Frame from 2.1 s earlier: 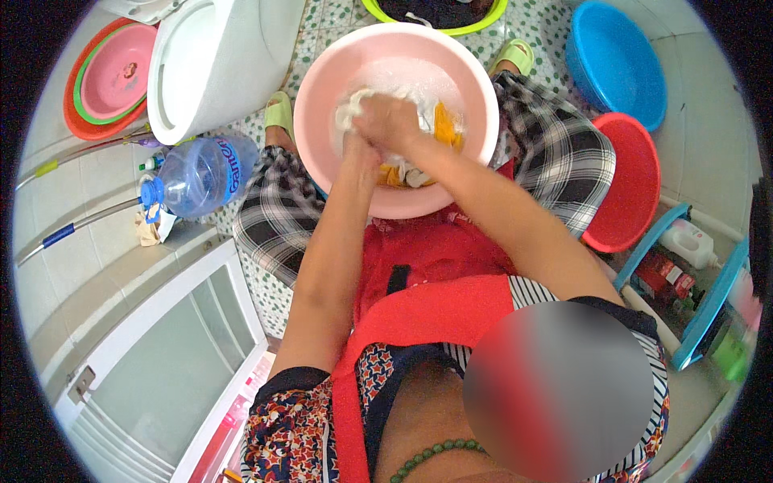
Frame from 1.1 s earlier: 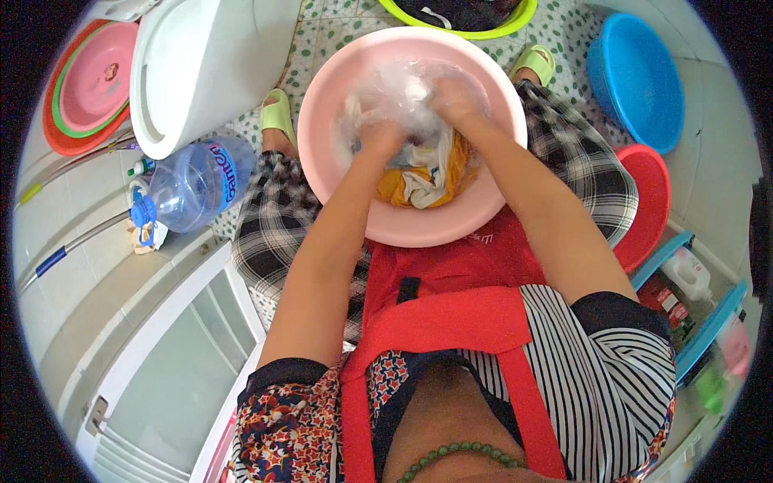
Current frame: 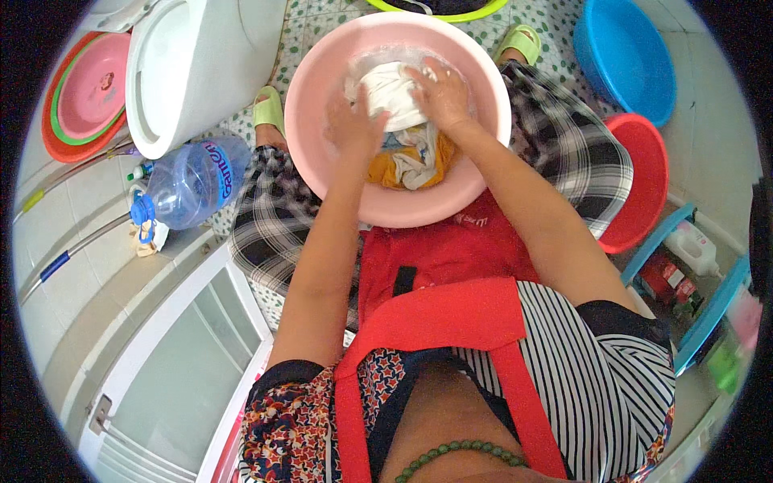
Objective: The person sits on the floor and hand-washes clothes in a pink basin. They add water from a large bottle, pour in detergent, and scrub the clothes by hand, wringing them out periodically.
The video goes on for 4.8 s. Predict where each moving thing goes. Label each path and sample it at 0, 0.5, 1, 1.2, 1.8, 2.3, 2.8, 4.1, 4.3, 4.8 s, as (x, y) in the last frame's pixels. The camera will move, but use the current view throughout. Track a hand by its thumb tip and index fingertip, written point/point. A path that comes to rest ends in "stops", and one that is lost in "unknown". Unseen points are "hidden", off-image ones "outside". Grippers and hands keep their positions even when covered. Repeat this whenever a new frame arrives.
cream white garment: (391, 94) (402, 85) (370, 120) (391, 132) (397, 97) (369, 97) (368, 111) (426, 132) (408, 130) (410, 142)
left hand: (385, 114)/(362, 91) (397, 91)/(378, 80) (353, 106)/(374, 97) (369, 102)/(384, 96) (408, 118)/(384, 102) (359, 96)/(368, 91) (362, 101)/(373, 91) (417, 153)/(410, 114) (445, 149)/(431, 114) (378, 170)/(376, 153)
right hand: (418, 92)/(414, 70) (413, 85)/(419, 71) (338, 173)/(343, 158) (384, 83)/(395, 78) (421, 107)/(417, 90) (364, 119)/(361, 108) (379, 120)/(382, 120) (471, 119)/(480, 81) (465, 120)/(472, 100) (489, 105)/(492, 93)

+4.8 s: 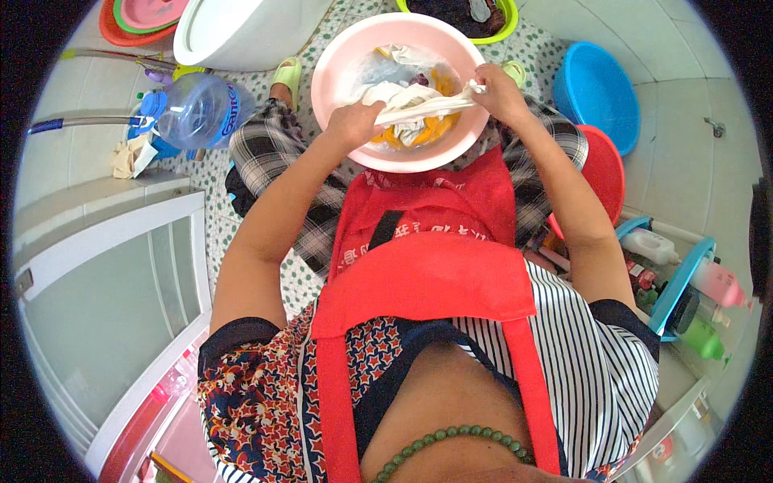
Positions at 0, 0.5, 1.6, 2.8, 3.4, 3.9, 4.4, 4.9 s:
cream white garment: (411, 106) (404, 126) (414, 106) (409, 111) (402, 81) (395, 78) (394, 34) (397, 84)
left hand: (378, 124)/(380, 112) (389, 179)/(390, 171) (348, 125)/(351, 101) (349, 108)/(343, 101) (306, 40)/(297, 49) (299, 82)/(301, 63) outside (376, 97)/(382, 75)
right hand: (477, 91)/(481, 82) (468, 124)/(471, 109) (533, 73)/(526, 63) (494, 84)/(488, 68) (487, 78)/(478, 74) (485, 32)/(483, 29) outside (411, 96)/(409, 89)

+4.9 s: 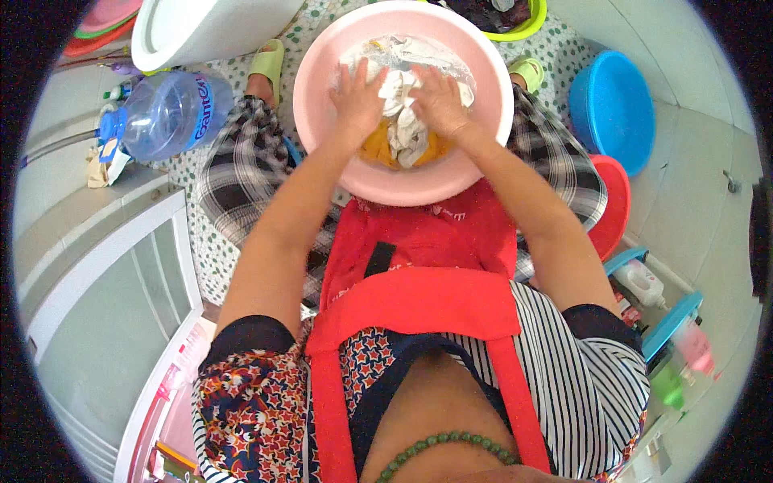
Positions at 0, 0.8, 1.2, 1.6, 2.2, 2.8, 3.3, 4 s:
cream white garment: (399, 85) (397, 77) (403, 82) (389, 105) (384, 94) (381, 81) (375, 103) (374, 83)
left hand: (373, 99)/(381, 71) (379, 84)/(376, 79) (394, 99)/(416, 100) (385, 91)/(403, 87) (368, 84)/(372, 81) (380, 89)/(368, 88) (379, 93)/(395, 86) (382, 88)/(372, 88)
right hand: (415, 101)/(413, 91) (410, 82)/(415, 77) (423, 92)/(427, 81) (394, 96)/(397, 95) (401, 73)/(405, 67) (405, 86)/(406, 79) (385, 89)/(390, 88) (399, 84)/(407, 73)

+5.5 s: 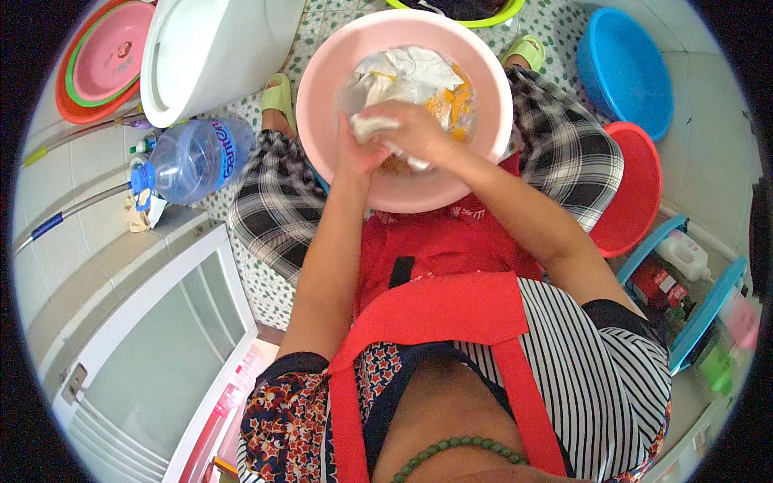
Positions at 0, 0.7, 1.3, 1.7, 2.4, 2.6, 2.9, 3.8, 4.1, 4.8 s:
cream white garment: (380, 126) (380, 101) (388, 98) (386, 74) (407, 130) (385, 127) (388, 130) (389, 129) (385, 129) (375, 133)
left hand: (349, 110)/(382, 108) (360, 109)/(346, 106) (385, 125)/(382, 111) (367, 79)/(368, 59) (358, 141)/(361, 131) (367, 130)/(384, 120) (340, 95)/(365, 76) (331, 81)/(356, 77) (299, 105)/(325, 64) (372, 106)/(368, 102)
right hand: (380, 136)/(366, 117) (393, 91)/(402, 69) (404, 100)/(395, 77) (406, 90)/(405, 54) (410, 124)/(389, 121) (421, 132)/(375, 120) (418, 140)/(373, 137) (413, 130)/(378, 130) (428, 121)/(385, 117) (375, 165)/(392, 137)

